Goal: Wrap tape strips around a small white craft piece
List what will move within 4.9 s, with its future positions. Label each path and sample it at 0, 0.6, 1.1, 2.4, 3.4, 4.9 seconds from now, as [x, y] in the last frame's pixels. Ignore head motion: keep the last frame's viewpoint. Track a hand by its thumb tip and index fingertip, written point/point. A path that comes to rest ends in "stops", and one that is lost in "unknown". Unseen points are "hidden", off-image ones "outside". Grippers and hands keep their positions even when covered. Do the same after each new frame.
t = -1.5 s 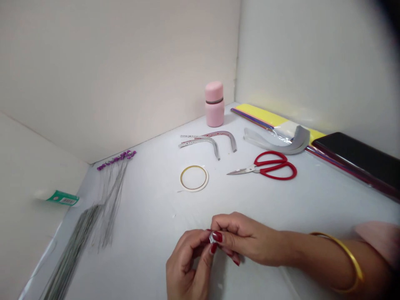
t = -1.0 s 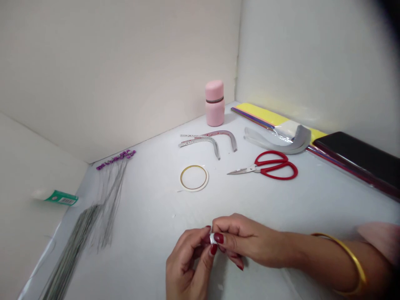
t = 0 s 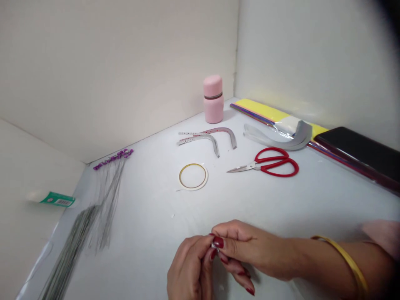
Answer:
small white folded paper craft piece: [215, 246] [214, 240] [214, 243] [215, 242] [214, 236] [213, 231]
left hand: [207, 249]/[217, 240] [209, 246]/[216, 232] [209, 249]/[216, 236] [208, 245]/[215, 236] [207, 245]/[212, 233] [208, 240]/[212, 227]
right hand: [215, 240]/[224, 260] [215, 233]/[223, 255] [214, 235]/[223, 259] [214, 232]/[226, 260] [213, 228]/[224, 250] [214, 223]/[222, 247]

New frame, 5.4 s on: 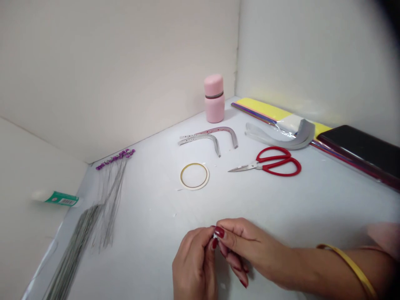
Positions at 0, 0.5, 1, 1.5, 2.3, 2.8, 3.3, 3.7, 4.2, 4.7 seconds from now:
small white folded paper craft piece: [216, 237] [212, 233] [214, 230] [213, 228] [212, 234] [214, 234] [216, 235] [213, 235] [215, 238] [210, 233]
right hand: [215, 229]/[225, 253] [213, 224]/[221, 251] [214, 222]/[223, 244] [214, 219]/[222, 241] [219, 234]/[223, 252] [215, 230]/[223, 251] [215, 226]/[217, 245] [216, 233]/[220, 250] [221, 240]/[227, 255] [215, 234]/[224, 249]

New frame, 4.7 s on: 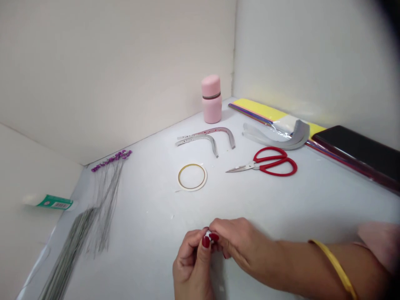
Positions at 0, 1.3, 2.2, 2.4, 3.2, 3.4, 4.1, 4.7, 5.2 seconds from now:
left hand: [208, 238]/[212, 238] [210, 241]/[209, 230] [208, 240]/[211, 234] [210, 239]/[212, 234] [206, 235]/[200, 223] [209, 239]/[207, 232] [202, 237]/[205, 227] [201, 239]/[204, 235] [201, 235]/[205, 232]
right hand: [213, 236]/[222, 251] [212, 231]/[217, 250] [216, 236]/[226, 257] [215, 237]/[227, 256] [211, 229]/[210, 239] [210, 228]/[211, 239] [212, 233]/[205, 237] [216, 239]/[204, 240] [214, 235]/[205, 241]

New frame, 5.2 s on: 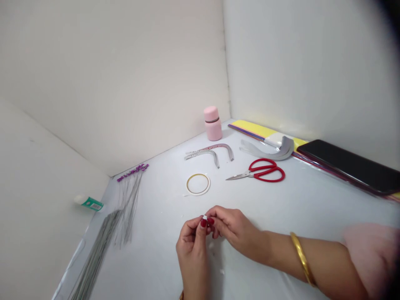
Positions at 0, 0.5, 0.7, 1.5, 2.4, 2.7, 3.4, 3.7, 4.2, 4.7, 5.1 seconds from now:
left hand: [203, 220]/[207, 220] [204, 222]/[203, 214] [206, 224]/[206, 216] [206, 219]/[211, 216] [205, 222]/[209, 217] [207, 225]/[211, 221] [207, 228]/[211, 221] [207, 226]/[210, 219] [205, 222]/[210, 222] stops
right hand: [212, 218]/[206, 224] [211, 218]/[207, 224] [211, 217]/[207, 223] [208, 212]/[215, 225] [209, 210]/[214, 227] [208, 213]/[215, 228] [216, 224]/[220, 231] [217, 223]/[221, 232] [217, 225]/[220, 236] [220, 229]/[221, 238] [224, 233]/[220, 238]

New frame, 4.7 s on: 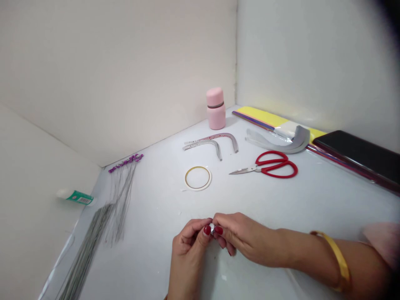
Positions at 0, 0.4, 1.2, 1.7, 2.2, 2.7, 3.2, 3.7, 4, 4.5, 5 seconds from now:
small white folded paper craft piece: [212, 227] [212, 227] [211, 221] [211, 226] [212, 225] [211, 227] [212, 222] stops
left hand: [210, 225]/[216, 225] [210, 226]/[214, 227] [211, 229]/[212, 219] [213, 234]/[216, 229] [213, 234]/[215, 223] [212, 234]/[215, 231] [206, 230]/[212, 220] [205, 231]/[212, 219] [206, 232]/[212, 219] [207, 231]/[213, 219] [207, 230]/[210, 214]
right hand: [224, 233]/[225, 244] [228, 237]/[224, 243] [220, 226]/[224, 237] [223, 234]/[223, 241] [226, 233]/[223, 238] [224, 236]/[221, 240] [221, 229]/[226, 240] [221, 229]/[224, 241] [223, 233]/[224, 238] [222, 228]/[223, 236] [216, 220]/[222, 236]

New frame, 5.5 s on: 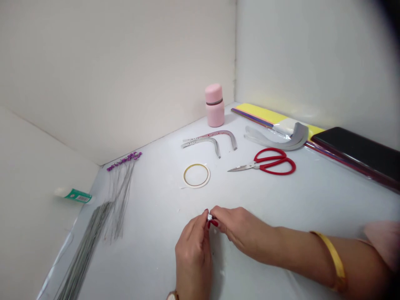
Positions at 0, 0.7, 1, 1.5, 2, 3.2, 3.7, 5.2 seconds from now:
left hand: [202, 229]/[209, 214] [203, 227]/[212, 214] [207, 227]/[204, 211] [204, 228]/[209, 217] [207, 229]/[212, 219] [206, 229]/[213, 219] [205, 225]/[209, 214] [206, 226]/[211, 221]
right hand: [220, 223]/[217, 229] [216, 220]/[219, 230] [213, 214]/[220, 230] [217, 220]/[220, 229] [227, 229]/[220, 233] [217, 219]/[212, 229] [218, 220]/[213, 226] [216, 220]/[210, 224]

